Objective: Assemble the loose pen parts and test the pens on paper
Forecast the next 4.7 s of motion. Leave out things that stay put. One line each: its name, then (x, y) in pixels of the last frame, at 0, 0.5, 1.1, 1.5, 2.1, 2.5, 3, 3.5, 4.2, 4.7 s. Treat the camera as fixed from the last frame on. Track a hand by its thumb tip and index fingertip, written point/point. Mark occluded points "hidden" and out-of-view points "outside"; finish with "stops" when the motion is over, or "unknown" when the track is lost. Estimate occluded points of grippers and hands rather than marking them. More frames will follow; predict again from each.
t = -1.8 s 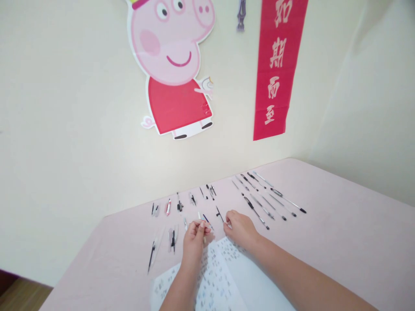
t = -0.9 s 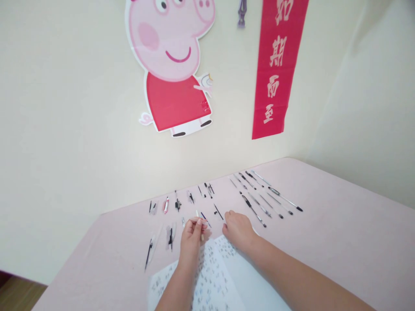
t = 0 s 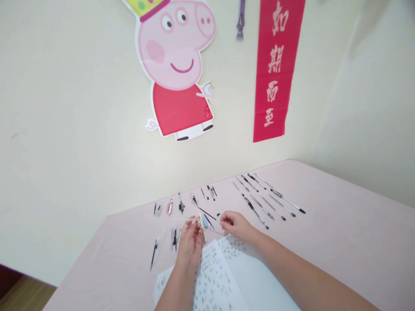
clear pen barrel: (191, 221) (190, 220) (192, 220) (198, 220) stops
left hand: (197, 220)/(193, 218) (195, 220)/(192, 218) (198, 220)/(195, 219) (206, 221)/(203, 221) (209, 224)/(208, 223) (212, 225)/(213, 225) (212, 225)/(210, 224) stops
right hand: (221, 224)/(222, 226) (227, 226)/(228, 225) (223, 222)/(227, 224) (218, 225)/(221, 223) (217, 228)/(218, 225) (215, 229)/(219, 224) (222, 214)/(223, 218) (222, 224)/(216, 215) (219, 229)/(213, 227) (218, 229)/(217, 232)

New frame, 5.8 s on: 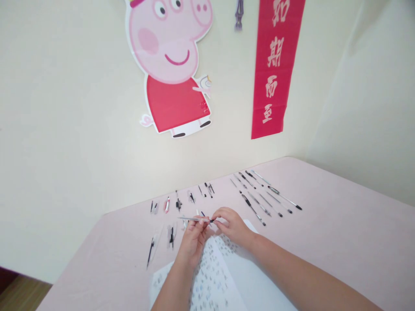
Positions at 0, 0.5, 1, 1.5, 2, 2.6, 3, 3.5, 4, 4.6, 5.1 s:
right hand: (215, 222)/(212, 222) (215, 222)/(212, 222) (215, 221)/(212, 220) (214, 221)/(211, 221) (213, 221)/(211, 222) (213, 221)/(212, 222) (213, 221)/(212, 222) (213, 220)/(213, 222) (214, 221)/(211, 221) (213, 219)/(217, 229) (214, 223)/(214, 225)

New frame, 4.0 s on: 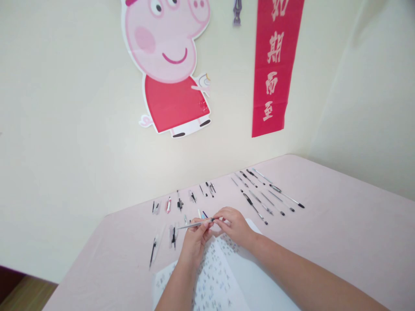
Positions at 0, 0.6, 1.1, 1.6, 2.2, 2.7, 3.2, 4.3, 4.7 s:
right hand: (215, 221)/(213, 221) (215, 219)/(219, 228) (216, 223)/(216, 225) stops

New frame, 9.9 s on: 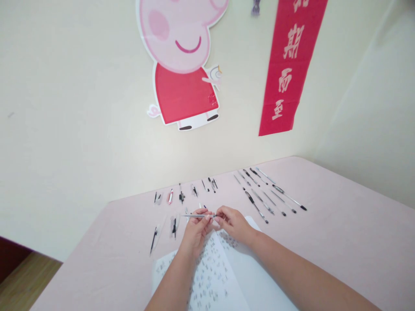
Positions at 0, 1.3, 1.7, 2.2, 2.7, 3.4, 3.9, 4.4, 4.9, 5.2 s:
clear pen barrel: (198, 216) (199, 216) (199, 216) (204, 213) (224, 217) (253, 230) (253, 233) stops
small black pen end plug: (215, 215) (216, 217) (216, 217) (214, 225) (223, 233) (265, 226) stops
left hand: (210, 216)/(205, 210) (212, 218)/(206, 211) (211, 218)/(206, 213) (211, 216)/(211, 213) (218, 222)/(223, 227) (225, 243)/(235, 244) (227, 247)/(241, 251) stops
right hand: (216, 218)/(217, 220) (217, 215)/(221, 226) (217, 215)/(221, 228) (219, 216)/(214, 212) (225, 215)/(216, 208) (243, 235)/(244, 236) (244, 245)/(243, 246) stops

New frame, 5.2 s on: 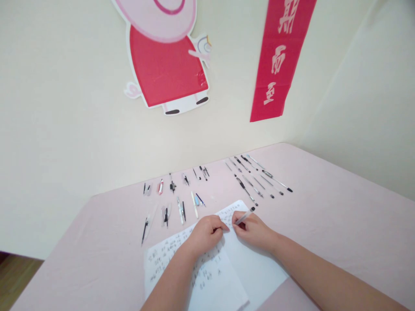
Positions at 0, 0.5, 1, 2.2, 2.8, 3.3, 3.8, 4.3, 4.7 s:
clear pen barrel: (243, 217) (244, 217) (243, 214) (217, 196) (216, 201) (213, 208) (221, 193) stops
small black pen end plug: (253, 208) (253, 209) (254, 209) (212, 208) (214, 215) (214, 224) (238, 189) (234, 186) (232, 183)
clear pen cap: hidden hidden hidden (205, 210) (203, 206) (199, 203) (197, 200) (200, 201) (201, 203)
left hand: (219, 231)/(232, 232) (219, 231)/(232, 232) (219, 231)/(230, 232) (202, 209)/(210, 206) (204, 207)/(208, 203) (198, 199)/(197, 202) (197, 199)/(196, 199) (200, 201)/(198, 201) (202, 203)/(199, 204)
right hand: (237, 227)/(235, 230) (237, 228)/(235, 231) (235, 219)/(234, 220) (215, 198)/(214, 192) (215, 199)/(212, 196) (204, 204)/(202, 198) (211, 192)/(209, 191) (208, 193)/(211, 197) (208, 193)/(214, 199)

